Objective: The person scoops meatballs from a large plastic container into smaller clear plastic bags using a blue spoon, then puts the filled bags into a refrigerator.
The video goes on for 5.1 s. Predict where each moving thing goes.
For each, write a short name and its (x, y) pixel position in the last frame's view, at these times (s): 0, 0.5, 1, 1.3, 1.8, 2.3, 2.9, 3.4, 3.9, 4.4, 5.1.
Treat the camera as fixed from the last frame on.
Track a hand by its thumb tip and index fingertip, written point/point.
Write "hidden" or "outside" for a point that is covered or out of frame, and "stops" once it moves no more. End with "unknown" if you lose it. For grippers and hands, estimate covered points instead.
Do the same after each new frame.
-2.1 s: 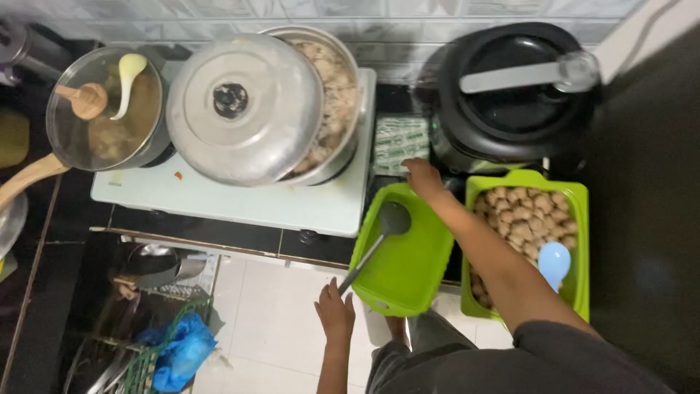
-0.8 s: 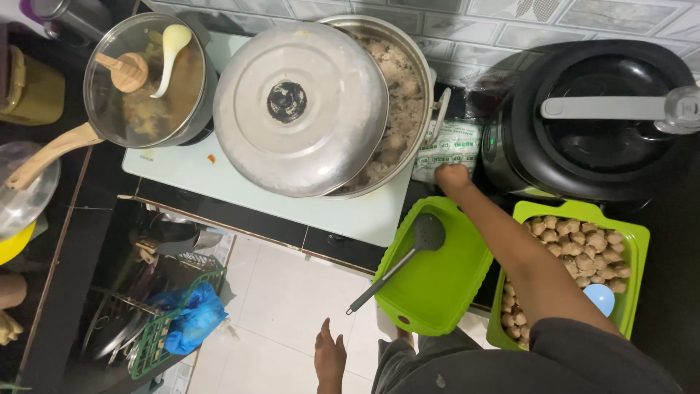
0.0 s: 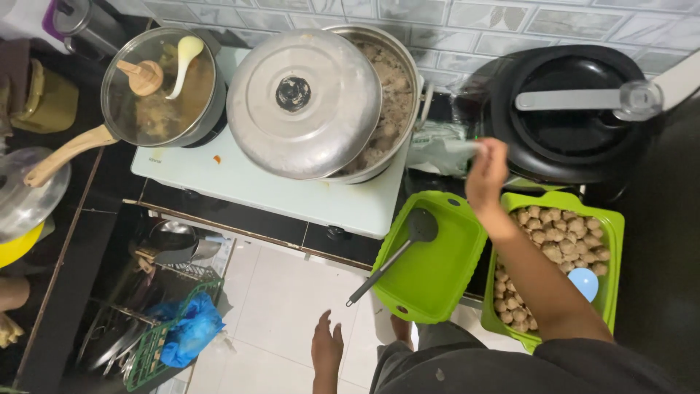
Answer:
clear plastic bag: (459, 148) (437, 293) (449, 312) (438, 338) (484, 376) (510, 356) (517, 356) (578, 333) (524, 372) (521, 371) (508, 340)
light blue plastic spoon: (583, 286) (583, 286) (583, 286) (583, 286) (583, 286) (583, 286) (583, 286) (583, 286) (583, 286) (582, 286) (574, 299)
left hand: (336, 326)/(329, 312) (465, 304)/(462, 295) (425, 284)/(422, 283) (419, 371)/(408, 366) (489, 391)/(480, 377) (449, 345)/(445, 317) (489, 342)/(487, 336) (515, 346)/(534, 329) (500, 361)/(491, 343) (484, 344)/(484, 335) (475, 313)/(477, 307)
right hand: (486, 148)/(481, 144) (460, 308)/(443, 303) (480, 381)/(472, 339) (478, 359)/(476, 350) (474, 380)/(483, 371) (559, 364)/(571, 369) (554, 380)/(549, 383) (618, 383)/(621, 366) (572, 333)/(576, 326) (585, 332)/(590, 324) (574, 322)/(575, 308)

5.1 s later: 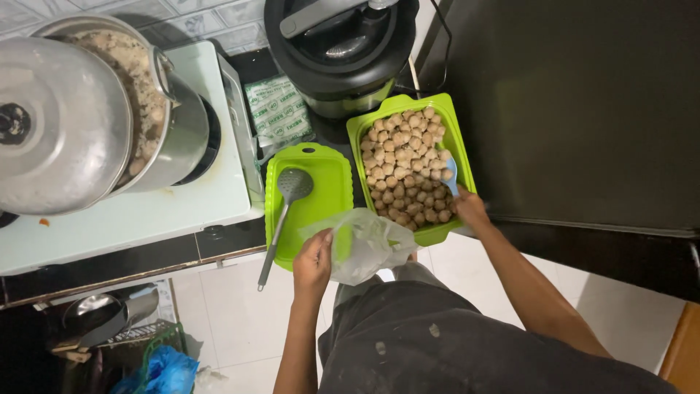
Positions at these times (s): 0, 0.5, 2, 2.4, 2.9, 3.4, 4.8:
clear plastic bag: (366, 244) (366, 238) (380, 228) (350, 213) (355, 218) (359, 216) (359, 211)
light blue plastic spoon: (451, 178) (454, 187) (403, 238) (359, 226) (453, 166) (443, 172) (388, 220)
left hand: (328, 236)/(333, 230) (326, 228)/(331, 222) (360, 210)/(365, 205) (319, 203)/(327, 201) (330, 209)/(335, 204) stops
right hand: (455, 198)/(453, 186) (463, 204)/(462, 194) (423, 245)/(412, 237) (403, 256)/(394, 251) (462, 195)/(465, 193) (451, 194)/(447, 178) (410, 232)/(401, 221)

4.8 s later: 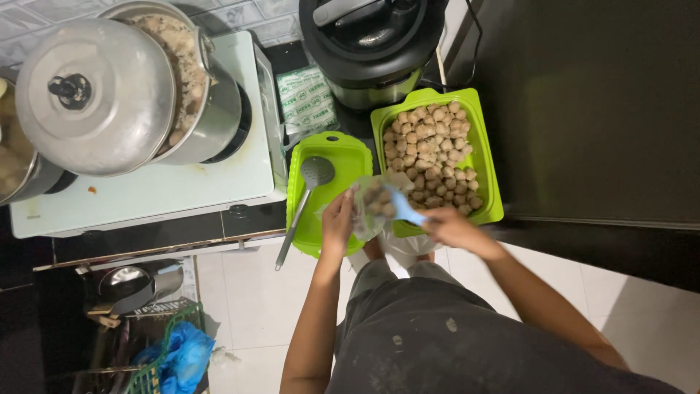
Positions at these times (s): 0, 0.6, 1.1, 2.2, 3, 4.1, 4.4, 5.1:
clear plastic bag: (377, 202) (370, 201) (372, 201) (364, 206) (362, 206) (362, 204) stops
light blue plastic spoon: (405, 209) (468, 155) (472, 172) (372, 215) (471, 135) (460, 166) (420, 188) (478, 150)
left hand: (349, 196)/(352, 194) (341, 194)/(348, 192) (343, 190)/(350, 185) (342, 196)/(347, 192) (335, 197)/(343, 192) (333, 197)/(340, 193) (333, 191)/(340, 186) (331, 195)/(337, 192)
right hand: (426, 225)/(418, 214) (476, 195)/(478, 181) (475, 187)/(475, 180) (387, 238)/(376, 223) (472, 165)/(480, 146) (469, 186)/(467, 174) (446, 209)/(439, 195) (476, 185)/(486, 172)

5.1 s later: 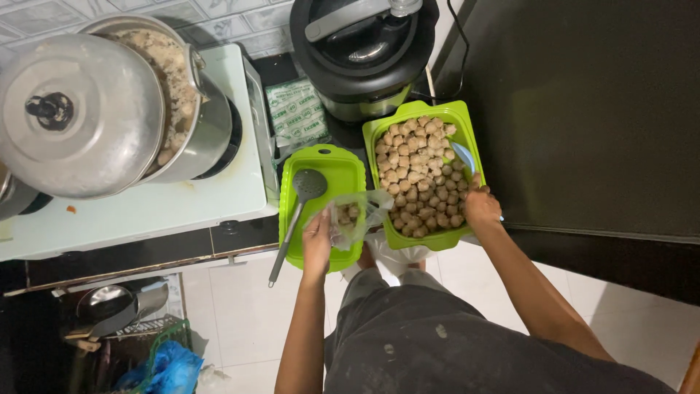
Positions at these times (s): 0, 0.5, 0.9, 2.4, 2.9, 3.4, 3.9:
light blue plastic spoon: (467, 160) (458, 182) (458, 184) (460, 154) (450, 175) (455, 174) (428, 191)
right hand: (466, 194)/(475, 181) (465, 197)/(461, 189) (468, 200)/(466, 191) (456, 180)/(469, 167) (458, 189)/(458, 180) (462, 193)/(461, 182) (447, 214)/(443, 200)

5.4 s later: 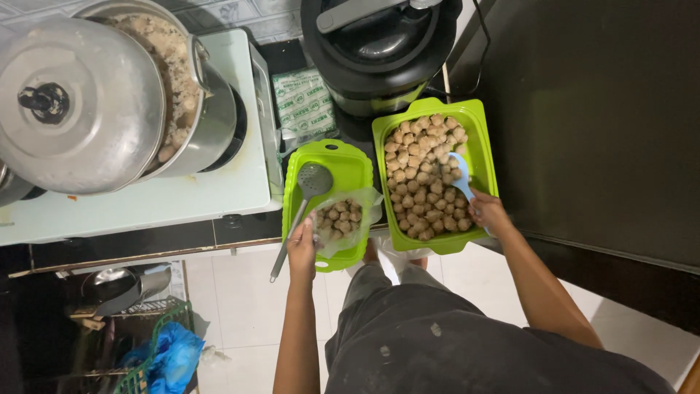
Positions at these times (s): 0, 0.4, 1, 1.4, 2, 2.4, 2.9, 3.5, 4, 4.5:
light blue plastic spoon: (462, 181) (465, 184) (344, 222) (480, 137) (456, 176) (452, 174) (451, 176) (456, 176) (348, 211) (473, 134)
right hand: (469, 201)/(468, 188) (477, 206)/(476, 193) (372, 241)/(360, 224) (485, 181)/(492, 153) (465, 196)/(462, 184) (461, 192)/(460, 179) (460, 195)/(458, 183) (468, 198)/(467, 185) (374, 245)/(365, 226) (475, 173)/(484, 149)

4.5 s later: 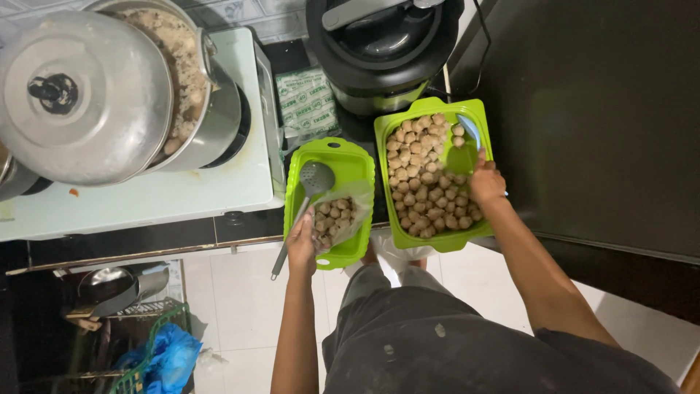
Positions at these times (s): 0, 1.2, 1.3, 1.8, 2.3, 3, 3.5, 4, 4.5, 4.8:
light blue plastic spoon: (474, 135) (468, 181) (463, 182) (347, 210) (481, 191) (454, 191) (464, 192) (431, 186) (413, 179) (475, 192)
right hand: (476, 173)/(484, 149) (478, 205)/(477, 192) (476, 206)/(475, 192) (375, 242)/(360, 218) (492, 226)/(493, 203) (463, 210)/(461, 199) (474, 213)/(474, 201) (447, 212)/(444, 196) (436, 227)/(432, 212) (490, 219)/(486, 204)

